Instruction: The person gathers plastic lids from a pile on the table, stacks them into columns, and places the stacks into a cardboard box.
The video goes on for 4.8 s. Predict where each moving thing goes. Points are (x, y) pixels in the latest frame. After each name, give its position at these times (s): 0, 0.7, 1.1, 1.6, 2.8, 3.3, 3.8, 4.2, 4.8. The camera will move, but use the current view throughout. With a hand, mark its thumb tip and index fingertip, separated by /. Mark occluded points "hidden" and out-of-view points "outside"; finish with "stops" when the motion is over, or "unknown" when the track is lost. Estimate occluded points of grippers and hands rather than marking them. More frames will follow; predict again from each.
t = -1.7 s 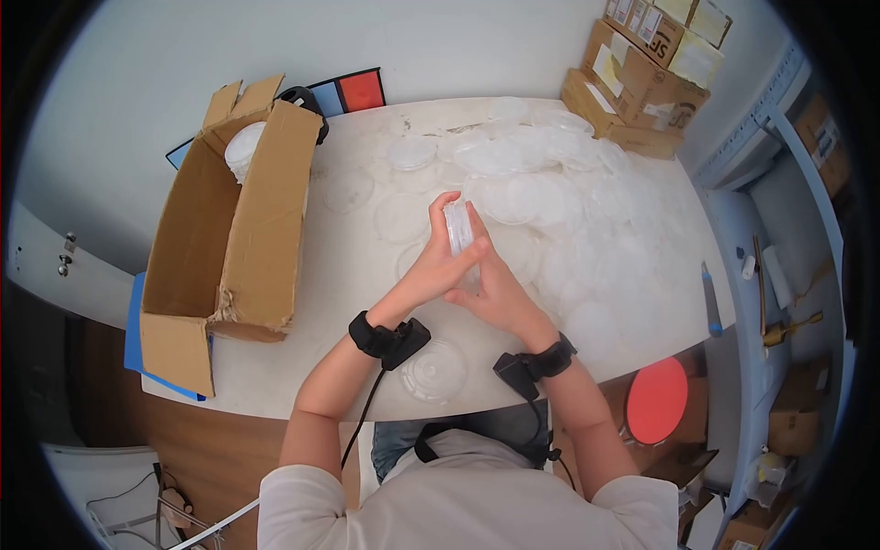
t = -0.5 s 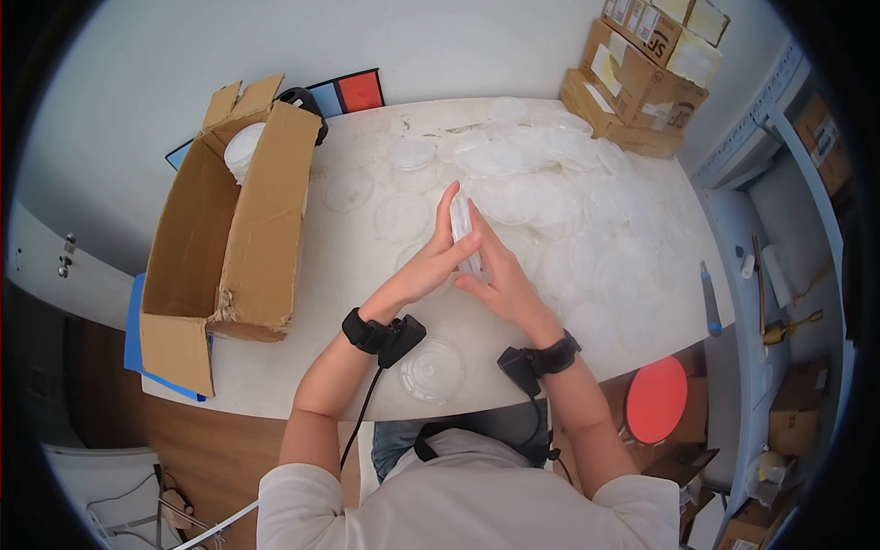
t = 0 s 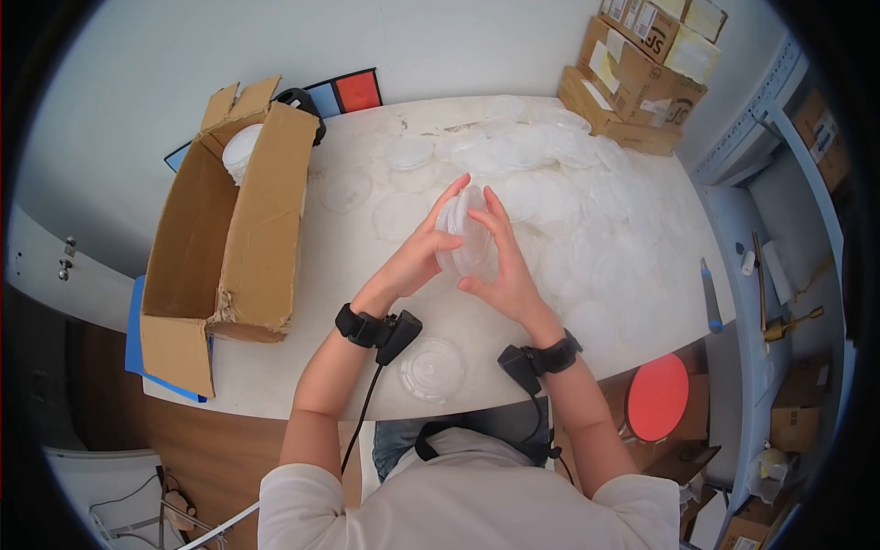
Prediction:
stack of clear plastic lids: (465, 231) (470, 235) (470, 230) (457, 227) (495, 229) (501, 227) (499, 224) (481, 234) (487, 244)
clear plastic lid: (346, 190) (346, 190) (346, 190) (346, 190) (353, 197) (392, 218) (413, 215) hidden hidden
left hand: (462, 239)/(464, 180) (480, 252)/(478, 190) (467, 230)/(463, 199) (480, 242)/(452, 197) (354, 186)/(330, 176) (394, 216)/(372, 190) (399, 205)/(391, 189) (472, 268)/(490, 251) (495, 281)/(491, 207)
right hand: (452, 280)/(470, 209) (443, 286)/(486, 204) (453, 281)/(481, 201) (453, 273)/(471, 205) (523, 218)/(526, 208) (529, 217)/(531, 207) (530, 214)/(533, 211) (519, 216)/(512, 212) (515, 225)/(501, 209)

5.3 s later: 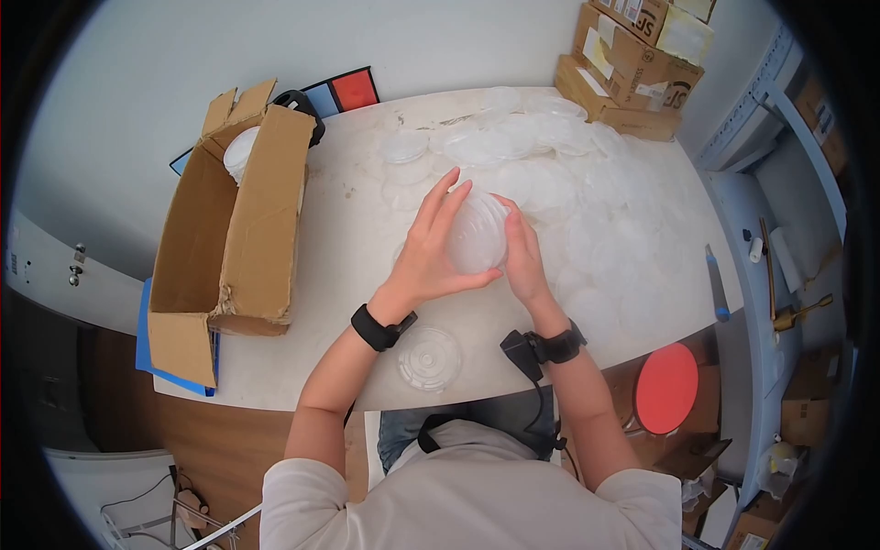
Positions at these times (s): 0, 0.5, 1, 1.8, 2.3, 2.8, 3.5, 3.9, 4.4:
stack of clear plastic lids: (476, 231) (479, 229) (452, 220) (449, 233) (455, 239) (450, 232) (432, 241) (346, 238) (339, 238)
left hand: (490, 270)/(472, 183) (490, 277)/(479, 185) (440, 210)/(441, 181) (436, 207)/(450, 200) (444, 212)/(457, 210) (436, 207)/(448, 201) (418, 235)/(436, 218) (340, 246)/(354, 223) (328, 245)/(342, 221)
right hand: (514, 209)/(485, 193) (474, 233)/(492, 190) (482, 231)/(484, 195) (465, 244)/(475, 206) (460, 253)/(471, 212) (464, 247)/(462, 213) (457, 237)/(454, 208) (452, 368)/(402, 312) (436, 362)/(403, 346)

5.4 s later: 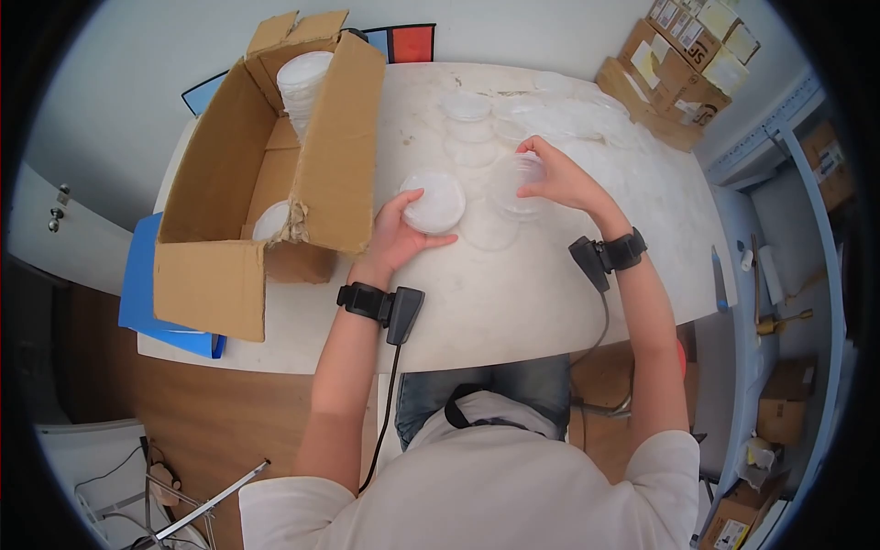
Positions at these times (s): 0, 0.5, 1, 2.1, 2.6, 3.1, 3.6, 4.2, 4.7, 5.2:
stack of clear plastic lids: (432, 202) (431, 201) (431, 202) (496, 199) (485, 196) (492, 204) stops
clear ridged plastic lid: (520, 184) (489, 226) (579, 174) (506, 194) hidden hidden hidden hidden hidden hidden
clear plastic lid: (488, 223) (488, 243) (578, 177) (508, 195) hidden hidden hidden hidden hidden hidden
left hand: (419, 190)/(434, 186) (420, 191)/(436, 186) (420, 194)/(432, 188) (462, 188)/(489, 163) (497, 199)/(481, 165) (508, 219)/(476, 165) (513, 228)/(485, 168) (512, 240)/(491, 170) (506, 219)/(478, 163) (509, 220)/(482, 166)
right hand: (516, 200)/(518, 153) (491, 244)/(493, 201) (576, 201)/(592, 176) (521, 185)/(518, 160) (503, 229)/(505, 168) (488, 253)/(510, 172) (504, 242)/(515, 162) (505, 225)/(507, 170) (498, 237)/(504, 175) (488, 245)/(501, 175)

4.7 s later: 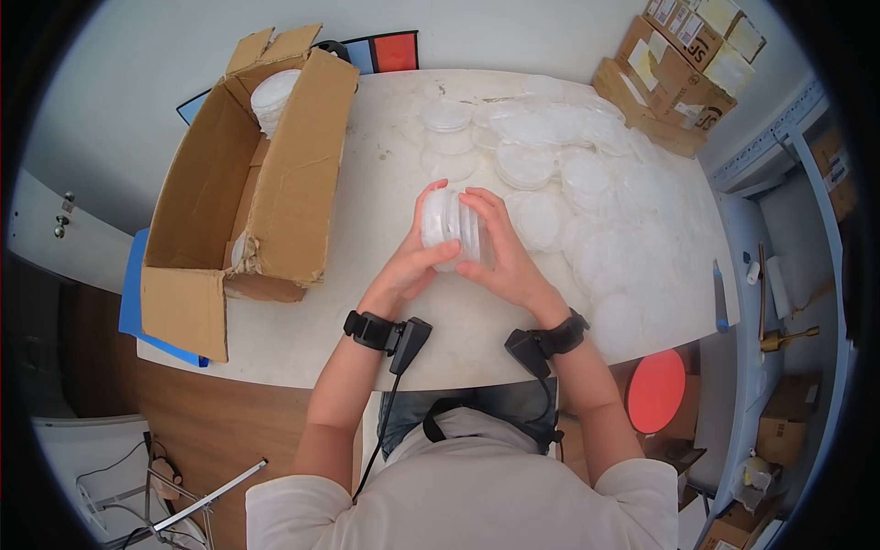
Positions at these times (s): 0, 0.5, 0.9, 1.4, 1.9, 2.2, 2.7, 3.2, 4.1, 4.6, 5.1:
stack of clear plastic lids: (450, 227) (453, 227) (459, 229) (468, 228) (466, 227) (469, 227) (490, 225) (501, 218) (463, 232) (465, 226) (492, 215)
left hand: (463, 244)/(444, 182) (467, 246)/(449, 185) (449, 217)/(451, 188) (444, 236)/(452, 185) (477, 237)/(443, 178) (486, 252)/(444, 181) (426, 220)/(424, 180) (422, 217)/(402, 189) (465, 225)/(443, 189) (497, 254)/(494, 218) (515, 230)/(501, 189)
right hand: (458, 262)/(464, 197) (448, 271)/(462, 196) (461, 262)/(479, 188) (497, 240)/(496, 178) (467, 261)/(474, 191) (480, 251)/(472, 190) (540, 218)/(493, 181) (537, 223)/(515, 178) (458, 267)/(479, 194) (443, 288)/(475, 188) (471, 268)/(508, 170)

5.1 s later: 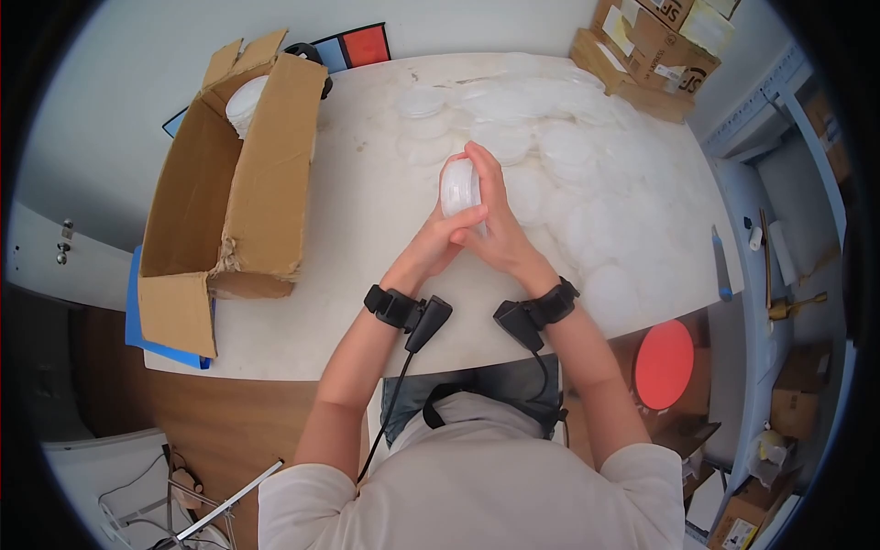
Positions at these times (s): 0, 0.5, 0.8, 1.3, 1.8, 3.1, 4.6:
stack of clear plastic lids: (461, 192) (445, 203) (444, 201) (434, 196) (462, 210) (247, 71) (246, 87)
left hand: (483, 205)/(472, 167) (440, 193)/(459, 183) (441, 193)/(456, 177) (444, 214)/(455, 182) (450, 235)/(474, 193) (243, 75)/(242, 81) (557, 344)/(622, 277)
right hand: (442, 247)/(473, 146) (449, 254)/(444, 168) (440, 246)/(446, 164) (434, 239)/(437, 166) (479, 175)/(470, 163) (489, 179)/(483, 171) (473, 196)/(474, 189)

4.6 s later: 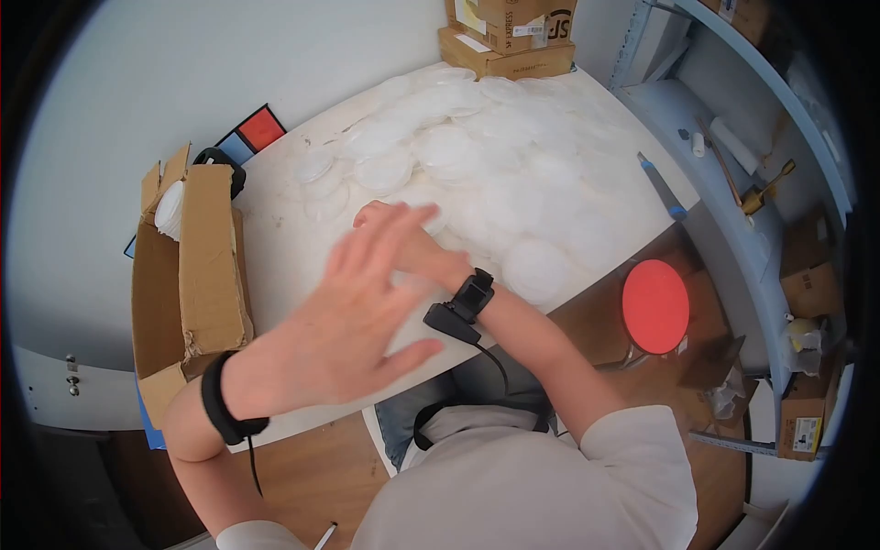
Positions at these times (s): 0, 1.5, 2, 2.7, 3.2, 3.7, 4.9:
bunch of translucent plastic lids: hidden hidden (353, 165) (353, 165) (353, 165) (320, 198) (324, 227)
left hand: (419, 338)/(452, 255) (391, 210)/(403, 183) (399, 229)/(367, 172) (409, 309)/(423, 260) (332, 291)/(321, 252) (321, 176)/(281, 191) (341, 251)/(311, 201)
right hand: (361, 232)/(362, 225) (374, 270)/(373, 273) (548, 127)/(550, 119) (459, 226)/(466, 171) (396, 234)/(393, 190) (399, 199)/(405, 187) (347, 267)/(332, 192)

